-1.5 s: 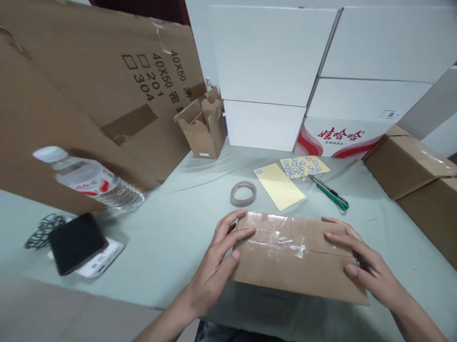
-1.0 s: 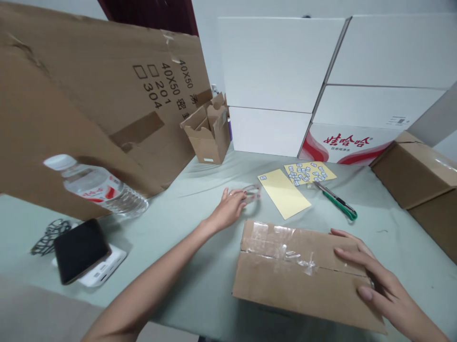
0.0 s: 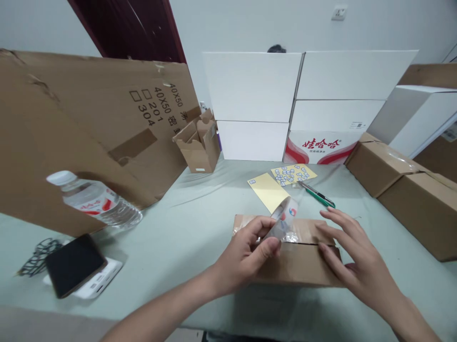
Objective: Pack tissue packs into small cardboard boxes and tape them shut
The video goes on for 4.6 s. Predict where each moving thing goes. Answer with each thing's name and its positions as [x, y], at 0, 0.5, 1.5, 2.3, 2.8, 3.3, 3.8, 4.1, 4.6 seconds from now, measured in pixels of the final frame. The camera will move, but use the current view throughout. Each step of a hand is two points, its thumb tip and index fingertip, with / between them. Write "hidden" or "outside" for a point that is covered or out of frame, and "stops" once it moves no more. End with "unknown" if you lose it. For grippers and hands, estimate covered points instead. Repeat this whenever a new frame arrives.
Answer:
small cardboard box with clear tape: [296, 255] [292, 259] [292, 259] [292, 259] [292, 259] [291, 254] [290, 257] [288, 258] [286, 254]
roll of clear tape: [281, 220] [276, 224] [299, 228] [277, 226] [276, 227] [251, 246] [275, 236] [277, 232] [259, 241]
left hand: [281, 238]/[282, 233] [287, 251]/[293, 242] [271, 227]/[276, 261] [261, 241]/[256, 243] [259, 242]/[253, 241] [243, 242]/[250, 228] [276, 234]/[275, 223] [279, 229]/[273, 223] [257, 250]/[256, 225]
right hand: [323, 246]/[314, 231] [299, 240]/[293, 240] [324, 213]/[320, 220] [304, 225]/[306, 228] [306, 222]/[305, 226] [299, 235]/[299, 236] [296, 232]/[299, 240] [294, 236]/[287, 240] [288, 286]/[277, 233]

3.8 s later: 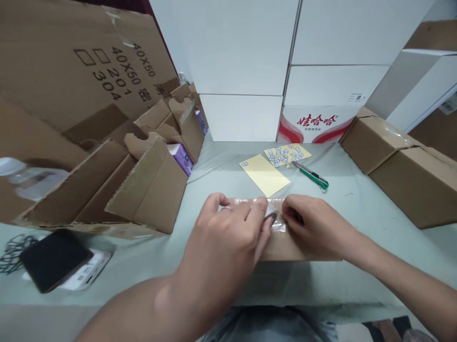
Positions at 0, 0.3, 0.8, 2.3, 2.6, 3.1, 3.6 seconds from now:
small cardboard box with clear tape: [284, 237] [283, 239] [280, 234] [279, 228] stops
roll of clear tape: [268, 219] [271, 214] [250, 225] [243, 226] [243, 227] [206, 182] [232, 191]
green utility knife: [311, 175] [311, 175] [311, 175] [311, 244] [310, 255] [339, 187] [309, 195]
left hand: [269, 217]/[269, 205] [272, 211]/[267, 205] [249, 234]/[248, 208] [230, 249]/[235, 232] [227, 246]/[229, 231] [189, 178]/[200, 184] [224, 180]/[224, 178]
right hand: [291, 212]/[293, 220] [289, 217]/[281, 221] [283, 264]/[271, 215] [326, 260]/[315, 236] [323, 273]/[316, 246] [342, 201]/[342, 193] [324, 198]/[319, 185]

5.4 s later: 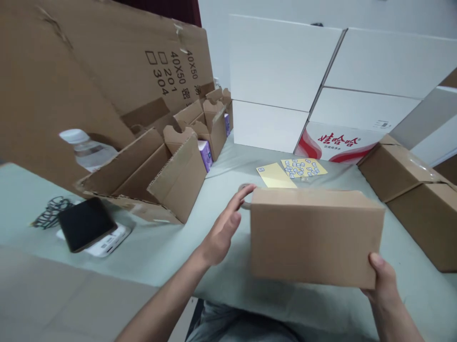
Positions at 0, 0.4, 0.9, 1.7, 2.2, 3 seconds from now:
small cardboard box with clear tape: [307, 237] [249, 258] [263, 236] [265, 238] [266, 239] [273, 258]
small blue and white label sticker: [261, 169] [261, 169] [261, 169] [260, 172] [259, 169] [257, 224]
left hand: [242, 220]/[255, 186] [238, 279]/[214, 213] [230, 253]/[237, 209] [229, 247]/[236, 205] [233, 225]/[237, 194] [257, 221]/[243, 194]

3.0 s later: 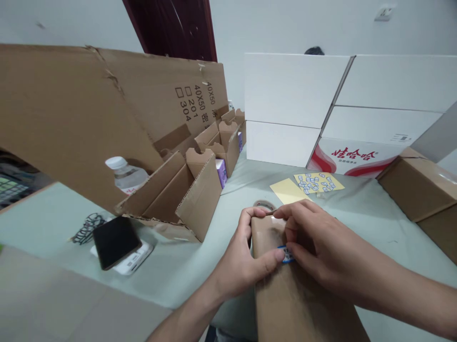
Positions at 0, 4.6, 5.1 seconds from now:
green utility knife: hidden [342, 202] [348, 211]
right hand: [296, 238]/[291, 243] [344, 209]/[347, 203] unknown

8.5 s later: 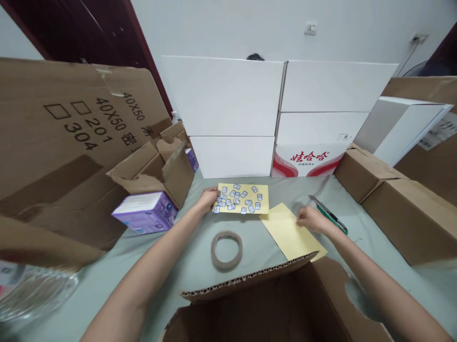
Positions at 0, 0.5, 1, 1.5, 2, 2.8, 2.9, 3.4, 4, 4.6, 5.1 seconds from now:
roll of clear tape: [226, 250] [226, 250] [226, 250] [226, 250] [226, 250] [228, 254] [227, 253] [232, 193] [237, 194] stops
blank yellow backing sheet: [291, 233] [294, 210] [286, 192] [286, 185] stops
yellow sheet covered in stickers: [241, 199] [243, 202] [252, 207] [262, 211] [267, 215] [257, 216] stops
purple tissue pack: [145, 213] [145, 213] [145, 213] [145, 213] [145, 213] [145, 213] [145, 213] [145, 213] [145, 213] [75, 319] [113, 325]
right hand: [293, 221]/[294, 217] [289, 201]/[290, 195] [289, 207]/[290, 201] [293, 197]/[294, 194] [288, 201]/[288, 199] [275, 200]/[277, 196] [277, 199]/[279, 196] [294, 205]/[295, 200] [298, 201]/[300, 200] [316, 217]/[312, 213] unknown

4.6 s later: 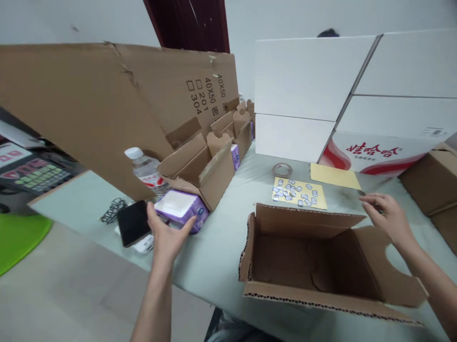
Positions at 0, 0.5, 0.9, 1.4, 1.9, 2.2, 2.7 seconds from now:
small cardboard box with notched flaps: [311, 258] [311, 258] [311, 258] [307, 265] [306, 249] [279, 242] [272, 238]
purple tissue pack: [181, 210] [224, 202] [342, 239] [318, 257] [318, 257] [312, 253] [300, 250]
left hand: [197, 214]/[154, 200] [254, 252]/[221, 166] outside/[235, 219] [261, 294]/[266, 277] [264, 256]/[267, 257] [254, 242]/[246, 241] [245, 237]/[238, 242]
right hand: [363, 203]/[358, 201] [416, 278]/[407, 192] [366, 291]/[372, 212] [408, 240]/[392, 210] [371, 246]/[362, 218] [377, 265]/[368, 243] [363, 279]/[362, 261]

